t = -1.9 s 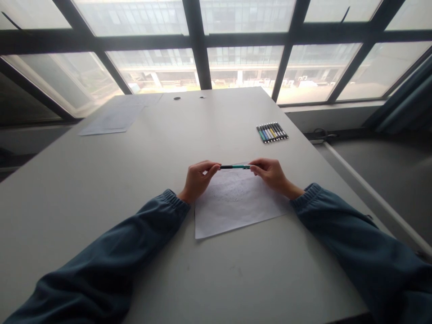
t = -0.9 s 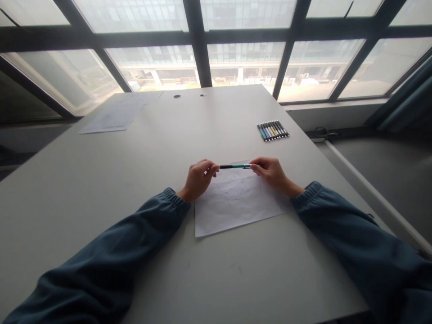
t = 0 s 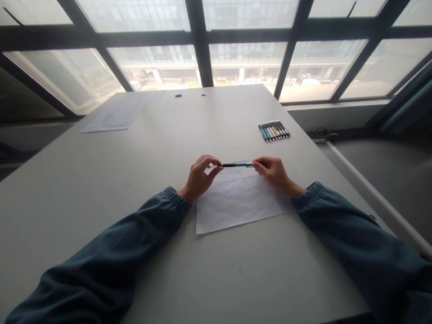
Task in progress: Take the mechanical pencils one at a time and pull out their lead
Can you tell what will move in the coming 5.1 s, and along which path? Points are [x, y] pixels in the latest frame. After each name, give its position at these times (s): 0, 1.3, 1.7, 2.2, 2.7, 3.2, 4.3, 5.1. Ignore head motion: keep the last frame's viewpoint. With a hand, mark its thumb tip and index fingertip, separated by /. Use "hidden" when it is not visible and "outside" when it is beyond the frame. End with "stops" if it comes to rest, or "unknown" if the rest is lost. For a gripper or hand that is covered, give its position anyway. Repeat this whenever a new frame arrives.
teal and black pen barrel: [238, 165] [239, 165] [238, 164] [237, 166] [240, 163] [245, 156] [240, 163] [242, 166]
thin pen refill (lead): hidden hidden hidden hidden [221, 164] [227, 152] [222, 162] [224, 168]
left hand: [223, 167]/[220, 166] [223, 167]/[220, 159] [222, 166]/[222, 162] [219, 165]/[223, 163] [214, 160]/[217, 158] [221, 167]/[223, 167] [226, 169]/[224, 160] [225, 169]/[226, 168]
right hand: [252, 164]/[252, 167] [252, 164]/[252, 166] [252, 164]/[253, 166] [251, 166]/[251, 167] [254, 163]/[254, 167] [259, 157]/[258, 162] [255, 162]/[255, 164] [256, 162]/[256, 164]

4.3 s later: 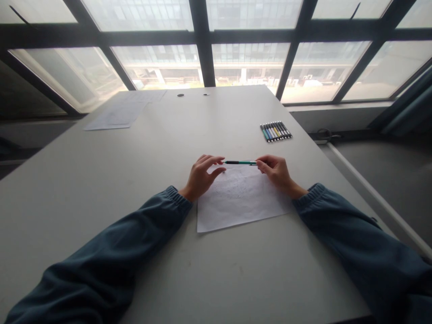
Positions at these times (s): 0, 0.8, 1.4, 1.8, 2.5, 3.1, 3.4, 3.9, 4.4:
teal and black pen barrel: [242, 163] [243, 166] [263, 151] [248, 163] stops
thin pen refill (lead): [223, 162] [225, 168] [229, 160] [240, 177] [239, 180] [241, 171] [248, 173] stops
left hand: [227, 169]/[225, 160] [226, 169]/[227, 168] [220, 163]/[220, 164] [229, 177]/[231, 179] [228, 180]/[230, 182] [226, 175]/[227, 175] [227, 176]/[228, 177] [224, 167]/[226, 166] [216, 160]/[217, 172]
right hand: [256, 162]/[256, 164] [258, 163]/[257, 165] [277, 150]/[274, 151] [259, 158]/[260, 158] [259, 158]/[260, 160] [253, 172]/[253, 175] [256, 173]/[255, 175] [259, 164]/[258, 168] [276, 149]/[271, 154]

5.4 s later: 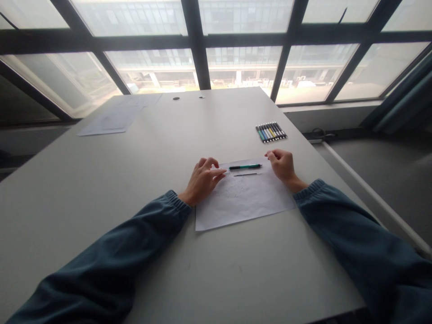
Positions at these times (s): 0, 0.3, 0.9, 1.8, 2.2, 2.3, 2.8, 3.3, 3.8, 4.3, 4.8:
thin pen refill (lead): [246, 175] [246, 175] [245, 175] [243, 174] [238, 175] [237, 176] [237, 177] [240, 170] [241, 167] [240, 169] [238, 172]
tiny metal spring: [226, 175] [226, 176] [225, 173] [227, 174] [228, 176] [229, 176] [230, 177] [232, 170] [233, 164] [232, 169] hidden
left hand: [224, 175]/[228, 172] [224, 176]/[224, 178] [224, 173]/[223, 173] [226, 176]/[226, 177] [227, 177]/[228, 179] [228, 178]/[228, 179] [229, 178]/[229, 179] [218, 166]/[222, 163] [221, 173]/[223, 172] [223, 169]/[224, 168] [227, 173]/[228, 171]
right hand: [269, 152]/[264, 156] [265, 154]/[263, 160] [252, 174]/[253, 176] [249, 173]/[250, 176] [246, 175]/[246, 178] [245, 177]/[244, 180] [244, 179]/[244, 182] [247, 171]/[247, 176] [249, 168]/[248, 173] [248, 170]/[248, 175] [246, 173]/[246, 177]

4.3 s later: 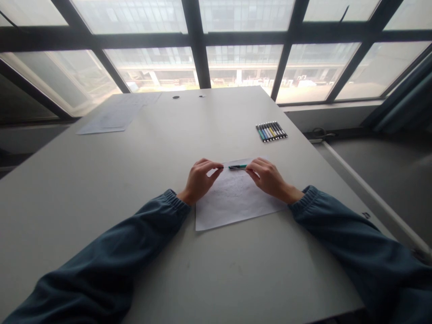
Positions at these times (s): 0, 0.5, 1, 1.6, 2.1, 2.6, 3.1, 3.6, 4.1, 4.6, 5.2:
teal and black pen barrel: [243, 167] [243, 167] [243, 167] [243, 167] [246, 168] [258, 160] [264, 165] [256, 168] [247, 170] [244, 171] [241, 171]
thin pen refill (lead): [240, 169] [238, 172] [237, 175] [237, 176] [237, 176] [233, 169] [232, 167] [232, 169] [229, 170] hidden hidden
left hand: [223, 169]/[223, 167] [226, 173]/[227, 171] [227, 177]/[232, 173] [228, 177]/[228, 177] [228, 177]/[228, 177] [224, 172]/[224, 172] [222, 170]/[223, 170] [223, 172]/[224, 171] [225, 172]/[226, 172] [226, 172]/[226, 172] [228, 175]/[225, 171]
right hand: [247, 170]/[247, 175] [246, 173]/[245, 177] [245, 176]/[244, 179] [257, 159]/[250, 157] [249, 169]/[248, 169] [261, 161]/[260, 162] [267, 166]/[265, 166] [260, 169]/[258, 169] [251, 172]/[251, 172] [250, 172]/[249, 173] [247, 172]/[246, 174]

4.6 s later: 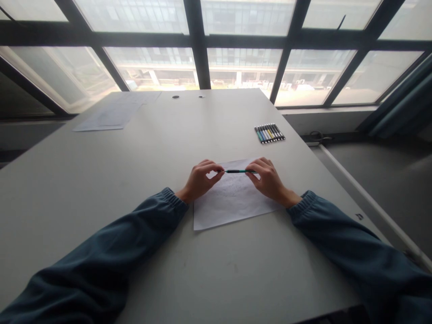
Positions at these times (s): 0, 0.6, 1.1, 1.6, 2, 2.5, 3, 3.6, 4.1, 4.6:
left hand: [224, 172]/[224, 172] [226, 175]/[223, 171] [226, 175]/[223, 173] [226, 176]/[225, 173] [227, 178]/[226, 174] [227, 179]/[227, 173] [219, 168]/[219, 171] [223, 172]/[217, 181] [225, 175]/[224, 173] [221, 169]/[216, 182]
right hand: [247, 172]/[246, 174] [244, 173]/[244, 174] [243, 175]/[243, 176] [244, 175]/[241, 180] [242, 179]/[243, 178] stops

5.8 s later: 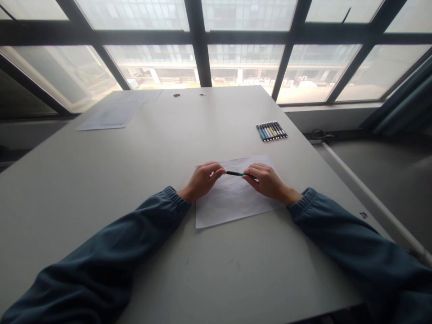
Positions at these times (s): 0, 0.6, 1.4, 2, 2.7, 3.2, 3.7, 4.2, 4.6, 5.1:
teal and black pen barrel: [241, 174] [242, 174] [247, 165] [265, 170] [268, 166] [261, 164] [263, 170] [257, 180] [255, 180] [267, 172]
small silver pen tip cone: [225, 172] [226, 173] [227, 173] [254, 185] [257, 177] [243, 168] [238, 171] [239, 191] [239, 193] [244, 180]
left hand: [225, 170]/[224, 175] [228, 174]/[225, 177] [229, 176]/[228, 177] [217, 160]/[220, 168] [225, 176]/[231, 172] stops
right hand: [244, 177]/[244, 179] [244, 177]/[244, 178] [254, 162]/[254, 161] [274, 147]/[275, 160] [272, 147]/[264, 154] [282, 143]/[260, 154] [252, 166]/[248, 164] [237, 184]/[245, 188] [237, 186]/[245, 189] [245, 171]/[253, 178]

